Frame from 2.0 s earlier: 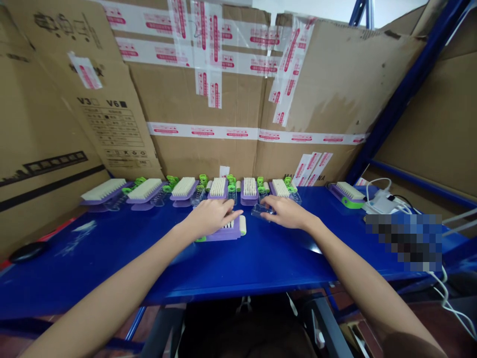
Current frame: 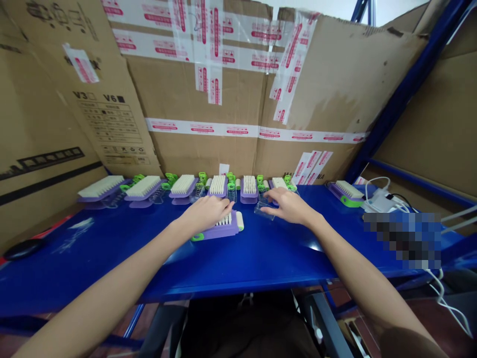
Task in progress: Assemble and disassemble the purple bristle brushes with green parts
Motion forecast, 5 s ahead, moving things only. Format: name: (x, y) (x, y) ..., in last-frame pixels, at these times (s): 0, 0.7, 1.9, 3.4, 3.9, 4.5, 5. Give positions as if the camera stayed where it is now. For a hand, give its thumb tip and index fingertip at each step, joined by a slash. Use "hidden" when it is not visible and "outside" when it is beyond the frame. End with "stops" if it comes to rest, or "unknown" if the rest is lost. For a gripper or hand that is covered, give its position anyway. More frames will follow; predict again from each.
purple bristle brush with green end: (219, 226) (226, 219) (239, 211) (247, 220) (254, 225) (254, 226) (257, 228)
cream roller with green ends: (240, 221) (239, 220) (252, 206) (260, 203) stops
left hand: (231, 204)/(225, 213) (234, 235)/(234, 210) (252, 225)/(241, 197) (255, 224)/(250, 195) (259, 228)/(250, 200) stops
right hand: (261, 209)/(264, 201) (243, 227)/(244, 222) (258, 202)/(256, 201) (255, 207)/(254, 201) (260, 204)/(251, 200) (253, 209)/(249, 199) (254, 209)/(249, 203)

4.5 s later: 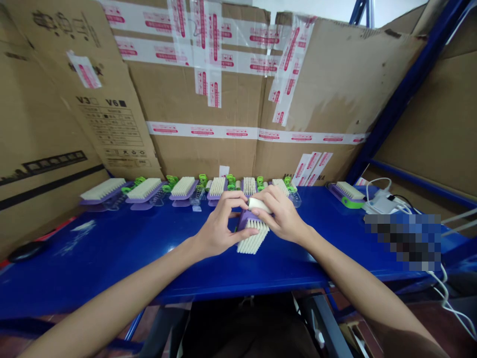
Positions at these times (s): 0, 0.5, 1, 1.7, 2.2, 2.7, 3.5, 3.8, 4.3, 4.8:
right hand: (252, 211)/(248, 202) (252, 211)/(248, 205) (248, 212)/(247, 204) (248, 213)/(247, 207) (245, 216)/(246, 207) (247, 212)/(248, 209) (244, 216)/(243, 210) (244, 215)/(243, 210) (244, 215)/(242, 208) (244, 215)/(242, 204)

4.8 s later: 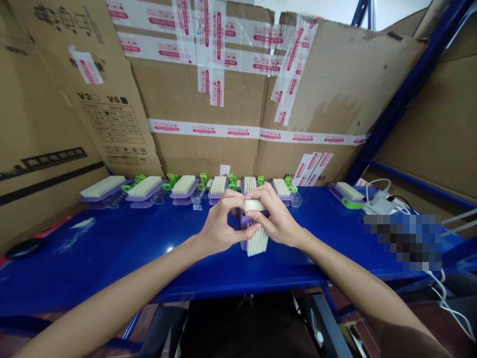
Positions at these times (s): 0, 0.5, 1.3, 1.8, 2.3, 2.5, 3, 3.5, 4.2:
purple bristle brush with green end: (255, 235) (252, 229) (258, 217) (253, 216) (246, 213) stops
cream roller with green ends: (255, 206) (257, 201) (306, 174) (283, 185) (271, 190) (279, 185) (274, 191) (274, 199) (264, 194)
green insert with metal spring: hidden hidden (268, 206) (257, 202) (246, 198) stops
left hand: (257, 222)/(246, 208) (259, 233)/(242, 196) (259, 236)/(252, 199) (256, 230)/(245, 199) (253, 222)/(240, 188) (251, 220)/(238, 187) (252, 223)/(240, 188) (253, 222)/(241, 187) (252, 218)/(242, 196)
right hand: (247, 213)/(244, 203) (252, 209)/(249, 193) (305, 176)/(307, 167) (283, 185)/(283, 171) (267, 192)/(265, 183) (273, 189)/(272, 173) (269, 194)/(265, 191) (259, 200)/(263, 198) (258, 202)/(255, 184)

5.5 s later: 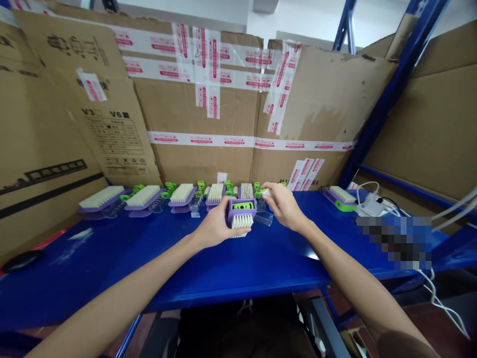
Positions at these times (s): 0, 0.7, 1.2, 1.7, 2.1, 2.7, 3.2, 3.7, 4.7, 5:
purple bristle brush with green end: (241, 216) (229, 200) (231, 209) (235, 218) (236, 221) (241, 198) (235, 201) (233, 219) (236, 209) (238, 208)
cream roller with green ends: (266, 194) (258, 225) stops
green insert with metal spring: (242, 206) (228, 190) (235, 190) hidden hidden hidden hidden hidden (260, 229) (262, 230)
left hand: (249, 229)/(238, 203) (238, 209)/(220, 185) (228, 202)/(231, 186) (237, 201)/(242, 198) (236, 204)/(238, 205) (245, 216)/(230, 189) (235, 206)/(217, 179) (240, 234)/(217, 201) (240, 219)/(223, 185) (241, 218)/(225, 185)
right hand: (264, 196)/(259, 189) (249, 232)/(251, 224) (251, 213)/(253, 214) (248, 216)/(247, 202) (246, 218)/(250, 210) (256, 207)/(263, 206) (262, 189)/(246, 201) (251, 199)/(234, 215) (252, 197)/(236, 210) (250, 195)/(237, 211)

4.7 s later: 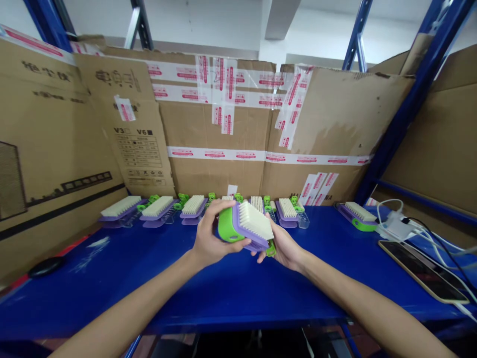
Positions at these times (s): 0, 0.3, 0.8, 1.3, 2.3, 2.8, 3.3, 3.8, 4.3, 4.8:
purple bristle brush with green end: (246, 226) (248, 224) (227, 210) (216, 193) (235, 212) (244, 221) (244, 215) (249, 229) (255, 223) (258, 223)
green insert with metal spring: (271, 249) (272, 250) (275, 247) (276, 241) (269, 260) stops
left hand: (250, 237)/(235, 202) (251, 237)/(236, 201) (226, 206)/(212, 188) (226, 198)/(193, 181) unknown
right hand: (262, 212)/(245, 226) (261, 211)/(247, 226) (254, 224)/(253, 229) (260, 222)/(259, 217) (251, 239)/(253, 229) (258, 238)/(254, 209) (260, 235)/(257, 205) (257, 238)/(259, 208) (259, 233)/(265, 207) (257, 228)/(266, 208)

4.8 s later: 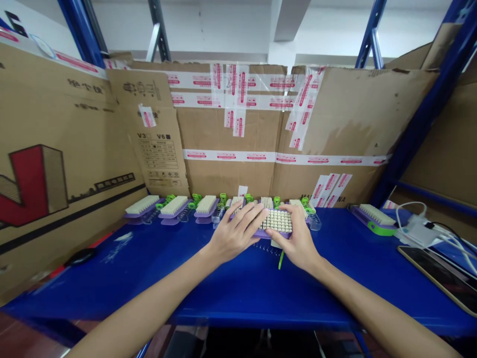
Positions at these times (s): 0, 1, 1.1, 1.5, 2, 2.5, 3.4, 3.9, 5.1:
purple bristle brush with green end: (270, 224) (262, 221) (262, 221) (261, 222) (259, 226) (260, 228) (260, 230) (261, 227) (262, 231)
left hand: (263, 237)/(268, 216) (261, 234)/(266, 208) (261, 233)/(267, 208) (260, 232)/(266, 206) (256, 236)/(261, 206) (255, 238)/(263, 210) (255, 240)/(264, 212) (255, 237)/(264, 209) (254, 241)/(266, 213)
right hand: (269, 228)/(278, 209) (261, 235)/(272, 207) (260, 236)/(271, 207) (260, 236)/(271, 208) (260, 242)/(269, 210) (261, 243)/(266, 210) (261, 247)/(265, 212) (260, 241)/(266, 212) (265, 248)/(263, 213)

